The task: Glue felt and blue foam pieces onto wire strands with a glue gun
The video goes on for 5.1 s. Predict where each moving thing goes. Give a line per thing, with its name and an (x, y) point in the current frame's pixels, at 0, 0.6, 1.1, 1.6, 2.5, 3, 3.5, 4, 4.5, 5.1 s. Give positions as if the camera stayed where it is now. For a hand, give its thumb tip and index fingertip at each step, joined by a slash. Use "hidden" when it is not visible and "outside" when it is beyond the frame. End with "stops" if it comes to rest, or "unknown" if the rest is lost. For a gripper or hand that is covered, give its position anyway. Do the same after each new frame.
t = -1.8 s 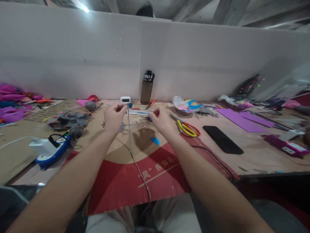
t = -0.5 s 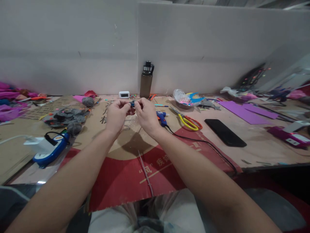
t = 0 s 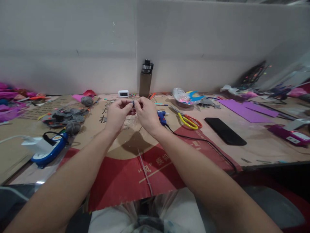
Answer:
blue hot glue gun: (161, 116) (161, 116) (161, 116) (161, 116) (161, 116) (161, 116) (157, 113) (156, 95) (149, 103) (147, 105)
small blue foam bud with gray strand: (133, 104) (132, 104) (132, 105) (135, 104) (120, 99) (121, 99) (124, 100) (123, 101) (125, 103) (127, 103)
left hand: (134, 103)/(133, 104) (132, 102)/(131, 104) (131, 103)/(131, 107) (132, 101)/(134, 103) (118, 99)/(118, 101) (121, 98)/(120, 103) (123, 99)/(122, 102) (123, 101)/(121, 104) (125, 103)/(123, 105) (127, 103)/(124, 106)
right hand: (135, 101)/(136, 107) (134, 101)/(136, 108) (134, 102)/(136, 105) (137, 100)/(137, 104) (134, 155)/(104, 134) (150, 136)/(160, 146) (158, 119)/(159, 118) (150, 108)/(151, 103) (145, 112)/(145, 110) (143, 114)/(143, 108)

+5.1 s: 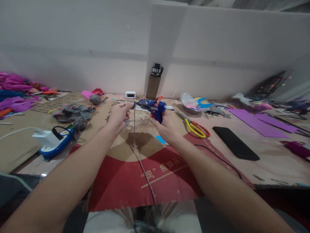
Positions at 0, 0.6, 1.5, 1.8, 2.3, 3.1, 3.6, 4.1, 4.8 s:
blue hot glue gun: (155, 107) (156, 107) (156, 108) (155, 109) (165, 115) (173, 121) stops
small blue foam bud with gray strand: (135, 104) (135, 103) (136, 103) (135, 103) (135, 103) (140, 105) (142, 107) (143, 108) (144, 110)
left hand: (135, 104)/(132, 106) (135, 104)/(132, 107) (135, 103)/(133, 106) (134, 103)/(132, 107) (135, 103)/(133, 105) (139, 104)/(138, 107) (142, 106)/(141, 110) (145, 107)/(143, 112) (144, 107)/(142, 113)
right hand: (151, 117)/(150, 111) (151, 117)/(152, 113) (151, 118)/(151, 113) (150, 119)/(151, 113) (164, 120)/(169, 119) (142, 109)/(142, 109) (146, 106)/(147, 110) stops

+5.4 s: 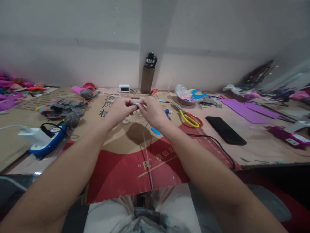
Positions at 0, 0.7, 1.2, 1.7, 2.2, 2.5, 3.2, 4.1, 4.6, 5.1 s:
blue hot glue gun: (167, 113) (167, 113) (167, 113) (167, 113) (167, 113) (167, 113) (167, 113) (167, 113) (161, 112) (162, 96)
small blue foam bud with gray strand: (137, 106) (137, 108) (139, 106) (139, 106) (138, 110) (136, 108) (136, 104) (119, 94) (121, 95) (126, 101)
right hand: (139, 104)/(139, 106) (140, 105)/(141, 109) (143, 103)/(142, 107) (142, 104)/(142, 108) (139, 106)/(139, 110) (138, 104)/(137, 109) (139, 105)/(138, 108) (133, 109)/(137, 118) (161, 118)/(163, 118) (158, 107)/(156, 103)

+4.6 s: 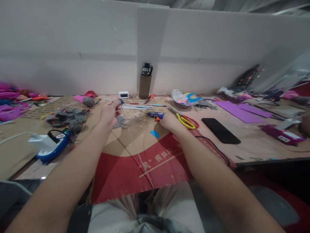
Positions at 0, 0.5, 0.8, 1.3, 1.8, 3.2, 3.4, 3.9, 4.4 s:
blue hot glue gun: (159, 116) (159, 101) (149, 104) (154, 101) (148, 105) (144, 109) stops
small blue foam bud with gray strand: (122, 102) (126, 107) (126, 107) (127, 107) stops
left hand: (122, 102)/(119, 102) (126, 105)/(123, 107) (127, 107)/(124, 108) stops
right hand: (160, 121)/(162, 121) (155, 112)/(154, 107) (145, 114)/(144, 112) (150, 109)/(149, 107) (146, 113)/(145, 110) (143, 117)/(141, 110) stops

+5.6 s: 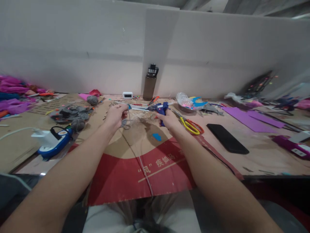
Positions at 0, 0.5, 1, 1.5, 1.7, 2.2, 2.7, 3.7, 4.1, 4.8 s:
blue hot glue gun: (161, 109) (164, 113) (168, 119) stops
small blue foam bud with gray strand: (129, 107) (133, 106) (134, 105) (135, 105) (136, 106) (136, 107) (136, 108) (139, 108) (139, 110) (139, 114)
left hand: (129, 107)/(127, 108) (132, 106)/(133, 106) (132, 104)/(133, 105) (135, 105)/(133, 105) (135, 105)/(134, 105) (136, 106)/(134, 106) (135, 107)/(134, 108) (138, 107)/(137, 107) (141, 108)/(140, 110) (139, 113)/(141, 111)
right hand: (156, 114)/(158, 114) (148, 106)/(152, 106) (135, 107)/(138, 107) (138, 106)/(137, 111) (138, 107)/(137, 112) (139, 107)/(139, 114) (139, 109)/(139, 114) (142, 108)/(142, 111) (142, 110)/(143, 112) (142, 114)/(145, 117)

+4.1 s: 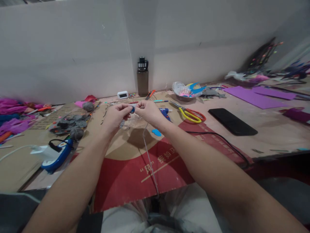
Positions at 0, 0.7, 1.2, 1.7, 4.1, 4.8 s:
blue hot glue gun: (165, 113) (165, 113) (165, 113) (165, 113) (153, 96) (144, 105)
small blue foam bud with gray strand: (132, 109) (133, 113) (131, 114) (129, 110) (120, 105) (123, 105)
left hand: (134, 107)/(133, 110) (133, 112)/(135, 110) (132, 114)/(134, 116) (129, 109)/(130, 112) (120, 104)/(120, 106) (124, 104)/(122, 108)
right hand: (135, 109)/(137, 111) (137, 113)/(139, 115) (133, 112)/(136, 114) (133, 109)/(134, 112) (149, 110)/(149, 103) (143, 115)/(142, 112)

